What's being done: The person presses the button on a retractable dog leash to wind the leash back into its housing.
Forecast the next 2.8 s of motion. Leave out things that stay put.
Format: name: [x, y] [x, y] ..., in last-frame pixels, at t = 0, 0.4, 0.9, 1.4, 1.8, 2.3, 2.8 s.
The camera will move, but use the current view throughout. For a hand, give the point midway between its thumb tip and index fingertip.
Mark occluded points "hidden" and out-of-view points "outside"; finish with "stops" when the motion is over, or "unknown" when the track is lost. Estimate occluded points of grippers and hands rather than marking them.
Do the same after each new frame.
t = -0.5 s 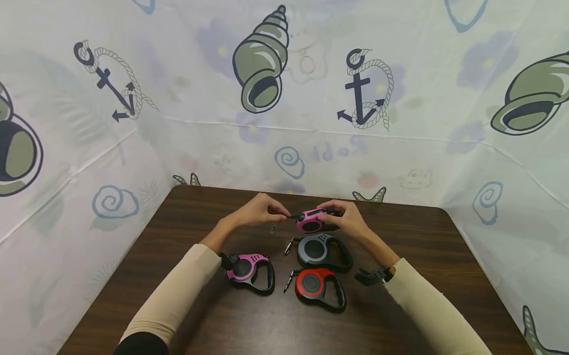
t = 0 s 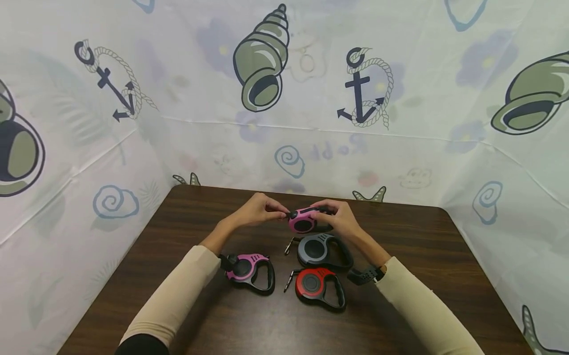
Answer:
pink retractable dog leash: [307, 221] [297, 220] [281, 219] [265, 224] [259, 232] [260, 232] hidden
left hand: [279, 215] [272, 215] [258, 216] [244, 221] [237, 227] [237, 229] unknown
right hand: [304, 211] [296, 209] [280, 207] [265, 213] [258, 218] [260, 222] unknown

